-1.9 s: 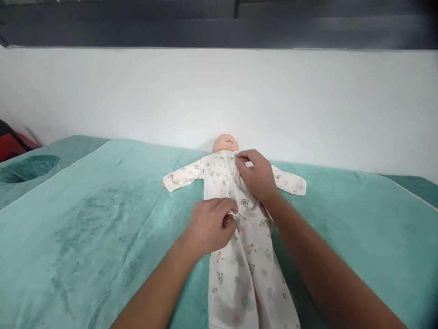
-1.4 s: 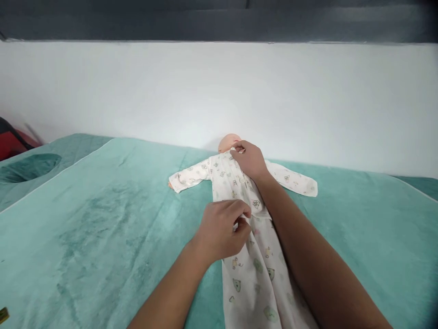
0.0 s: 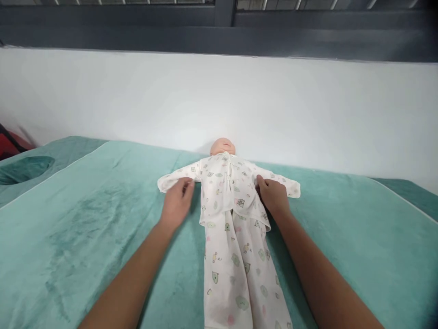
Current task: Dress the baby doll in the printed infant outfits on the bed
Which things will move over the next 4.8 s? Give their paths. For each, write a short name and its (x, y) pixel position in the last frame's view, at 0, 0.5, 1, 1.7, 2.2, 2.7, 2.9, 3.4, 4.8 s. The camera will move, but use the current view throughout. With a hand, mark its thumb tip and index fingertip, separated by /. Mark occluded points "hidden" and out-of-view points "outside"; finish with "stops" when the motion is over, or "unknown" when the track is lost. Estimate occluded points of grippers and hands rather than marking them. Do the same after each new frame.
baby doll in white printed pajamas: (229, 193) (228, 194) (232, 225) (233, 227) (228, 230) stops
left hand: (192, 185)/(194, 183) (213, 195)/(205, 184) (210, 201)/(196, 210) (219, 171)/(222, 172) (227, 170)/(226, 175) (226, 166)/(228, 170) (228, 168)/(229, 170) (228, 168)/(227, 168) (225, 170)/(227, 167)
right hand: (257, 177)/(259, 194) (251, 183)/(241, 190) (257, 201)/(260, 214) (261, 182)/(256, 178) (233, 180)/(237, 185) (236, 165)/(235, 171) (234, 166)/(233, 174) (231, 171)/(230, 171) (231, 177)/(230, 170)

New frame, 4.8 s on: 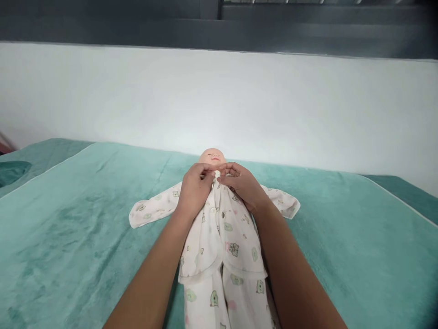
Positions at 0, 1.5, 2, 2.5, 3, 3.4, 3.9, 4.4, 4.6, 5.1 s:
left hand: (214, 173)/(216, 169) (217, 189)/(215, 190) (217, 190)/(216, 191) (216, 194)/(216, 188) (212, 196)/(209, 188) (214, 194)/(207, 190) (214, 193)/(215, 192) (212, 226)/(213, 223) (212, 221)/(210, 223) (221, 213)/(222, 213)
right hand: (220, 179)/(220, 172) (223, 191)/(223, 195) (223, 190)/(223, 193) (215, 199)/(219, 192) (215, 201)/(220, 192) (214, 200)/(219, 192) (220, 190)/(220, 193) (225, 231)/(230, 234) (226, 225)/(235, 236) (222, 208)/(228, 221)

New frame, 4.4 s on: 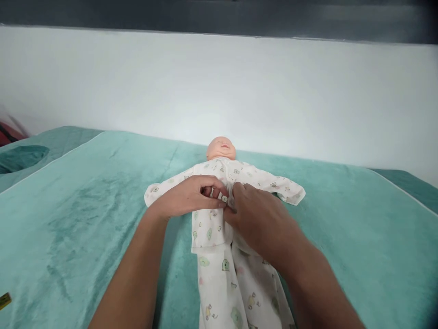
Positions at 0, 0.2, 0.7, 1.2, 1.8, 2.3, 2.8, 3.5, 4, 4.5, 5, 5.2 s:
left hand: (225, 204)/(225, 202) (225, 199)/(223, 201) (234, 191)/(235, 192) (237, 192)/(232, 193) (237, 192)/(231, 192) (237, 192)/(232, 189) (233, 197)/(230, 190) (233, 195)/(232, 190) (231, 193)/(233, 194) (230, 195)/(231, 198) stops
right hand: (236, 209)/(242, 210) (238, 204)/(247, 213) (235, 187)/(240, 200) (237, 188)/(239, 201) (236, 191)/(242, 201) (237, 194)/(238, 197) (227, 206)/(238, 195) (239, 193)/(236, 187) (237, 194)/(237, 187) (234, 195)/(235, 189) stops

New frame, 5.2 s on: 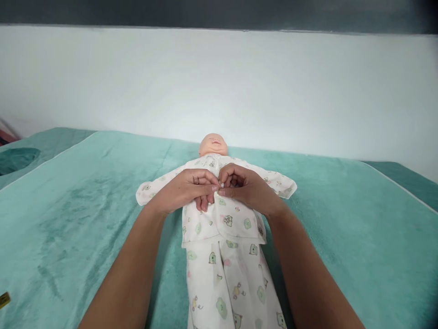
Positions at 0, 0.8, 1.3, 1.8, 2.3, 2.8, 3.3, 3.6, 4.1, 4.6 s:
left hand: (218, 188)/(219, 191) (220, 181)/(217, 185) (206, 177)/(219, 176) (203, 171)/(219, 170) (204, 171)/(221, 170) (205, 170)/(218, 155) (205, 170)/(215, 154) (205, 170)/(217, 155) stops
right hand: (220, 191)/(222, 185) (224, 194)/(222, 184) (231, 171)/(229, 162) (224, 173)/(215, 168) (223, 171)/(216, 162) (222, 171)/(216, 162) stops

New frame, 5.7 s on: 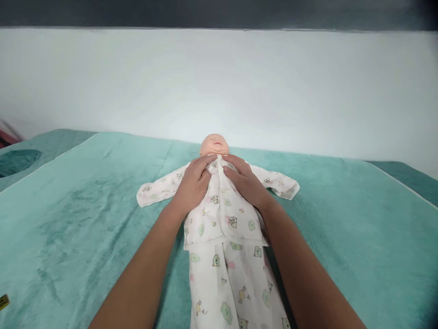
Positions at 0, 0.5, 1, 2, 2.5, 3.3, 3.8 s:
left hand: (207, 170)/(218, 157) (183, 182)/(185, 168) (140, 195)/(138, 183) (125, 211)/(124, 199) (175, 255)/(178, 246) outside outside
right hand: (225, 169)/(221, 158) (245, 171)/(241, 163) (285, 188)/(290, 188) unknown

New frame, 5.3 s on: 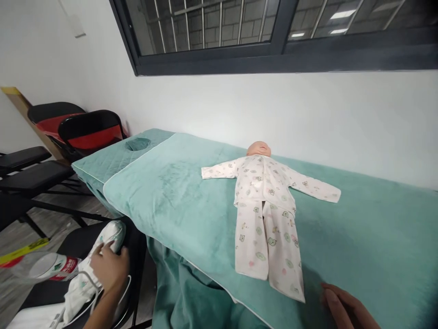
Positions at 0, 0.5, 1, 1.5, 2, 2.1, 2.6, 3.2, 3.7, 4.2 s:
white baby garment with teal print: hidden hidden (211, 209) (263, 227) (362, 259) (380, 265) (394, 265) stops

